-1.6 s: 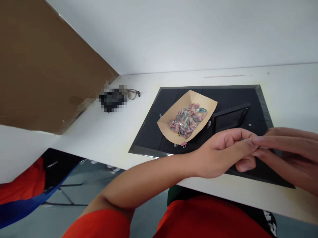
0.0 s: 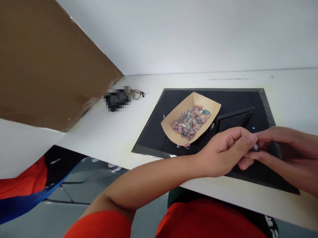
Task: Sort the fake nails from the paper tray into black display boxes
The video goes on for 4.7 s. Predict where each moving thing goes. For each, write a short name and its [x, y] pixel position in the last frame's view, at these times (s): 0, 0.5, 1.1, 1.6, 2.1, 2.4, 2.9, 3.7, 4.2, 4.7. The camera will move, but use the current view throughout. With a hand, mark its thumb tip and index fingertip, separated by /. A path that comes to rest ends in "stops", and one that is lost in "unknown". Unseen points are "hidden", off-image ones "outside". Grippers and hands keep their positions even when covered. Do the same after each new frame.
teal and brown fake nail: [255, 147] [257, 139] [250, 134] [241, 139] [235, 143] [232, 145] [233, 142] hidden hidden hidden
left hand: [281, 137]/[254, 150] [298, 142]/[254, 154] [277, 151]/[241, 149] [277, 163]/[223, 169] [272, 179]/[226, 173] [265, 182]/[232, 172] [261, 176]/[233, 170] [260, 175]/[234, 174] [259, 177]/[236, 174] [277, 183]/[232, 174]
right hand: [246, 147]/[247, 145] [250, 149]/[253, 143] [242, 144]/[246, 134] [237, 159]/[237, 153] [234, 151]/[229, 147] [234, 148]/[227, 144] [233, 147]/[229, 141] [241, 147]/[224, 148] [239, 149]/[228, 150] [240, 148]/[234, 151]

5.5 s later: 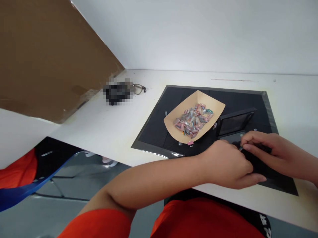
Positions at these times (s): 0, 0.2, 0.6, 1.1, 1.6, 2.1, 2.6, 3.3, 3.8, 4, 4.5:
teal and brown fake nail: [240, 149] [241, 149] [241, 149] [239, 149] [240, 149] [243, 143] [239, 143] [232, 138] [229, 138] [227, 140] hidden
left hand: [262, 182]/[235, 174] [262, 182]/[236, 175] [264, 183]/[239, 175] [267, 184]/[242, 174] [266, 181]/[241, 174] [266, 183]/[245, 177] [267, 187]/[243, 180] [264, 187]/[241, 179] [263, 186]/[243, 178] [261, 185]/[242, 177] unknown

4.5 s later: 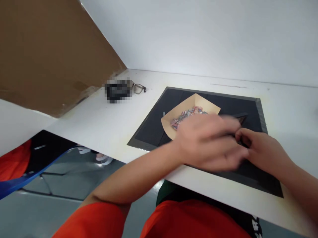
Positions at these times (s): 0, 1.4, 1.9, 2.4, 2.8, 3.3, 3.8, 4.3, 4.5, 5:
dark glossy fake nail: hidden [199, 107] [202, 104] [202, 103] [208, 100] [200, 103] [198, 101] [204, 105] [202, 104] [213, 113]
right hand: [223, 141]/[239, 146] [228, 140]/[242, 148] stops

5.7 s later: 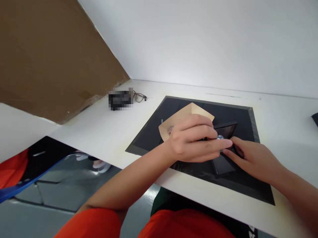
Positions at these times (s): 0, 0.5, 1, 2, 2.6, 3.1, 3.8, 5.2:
dark glossy fake nail: [220, 138] [208, 136] hidden hidden hidden [206, 133] hidden [225, 147]
left hand: [219, 144]/[225, 145] [211, 141]/[215, 144] [187, 132]/[204, 137] [188, 142]/[211, 143] [194, 146]/[218, 136] [208, 139]/[223, 110] [225, 156]/[245, 147] [198, 133]/[212, 143]
right hand: [222, 149]/[235, 154] [221, 150]/[231, 153] [222, 150]/[233, 154] [221, 150]/[234, 155] [222, 150]/[235, 154] [221, 150]/[233, 154] [229, 153]/[234, 165] [224, 151]/[221, 147]

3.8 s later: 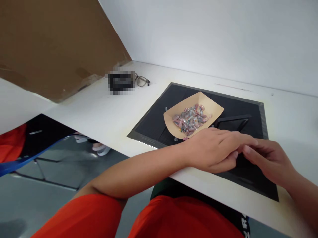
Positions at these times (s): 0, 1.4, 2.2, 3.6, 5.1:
teal and brown fake nail: [220, 143] [220, 143] [220, 143] [220, 143] [227, 144]
dark glossy fake nail: hidden [231, 142] [228, 143] [225, 146] [229, 141]
left hand: [234, 151]/[256, 143] [211, 124]/[225, 136] [196, 105]/[207, 101] [197, 118]/[201, 114] [203, 119]/[204, 116]
right hand: [241, 148]/[240, 160] [231, 146]/[227, 142] [233, 144]/[225, 144] [230, 148]/[223, 141] [231, 143]/[227, 141]

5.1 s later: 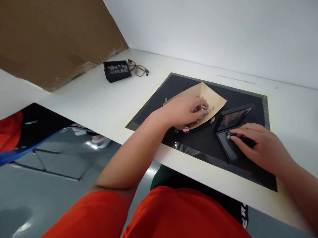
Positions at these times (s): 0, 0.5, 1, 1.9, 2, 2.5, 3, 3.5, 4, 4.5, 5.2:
teal and brown fake nail: [228, 136] [228, 138] [230, 144] [230, 144] [230, 144] [230, 144] [230, 144] [227, 141] [221, 135] stops
dark glossy fake nail: [230, 134] [230, 135] [228, 134] [235, 134] [236, 133] [237, 139] [231, 138] [231, 140] [227, 137] [224, 134] [228, 133]
right hand: [233, 136]/[227, 134] [233, 136]/[229, 136] [232, 133]/[230, 137] [239, 136]/[236, 141] [237, 138]/[233, 142] [242, 139]/[229, 134] [236, 140]/[227, 134] [229, 143]/[224, 138] [225, 141]/[223, 135] [224, 135]/[228, 138] [232, 137]/[232, 138]

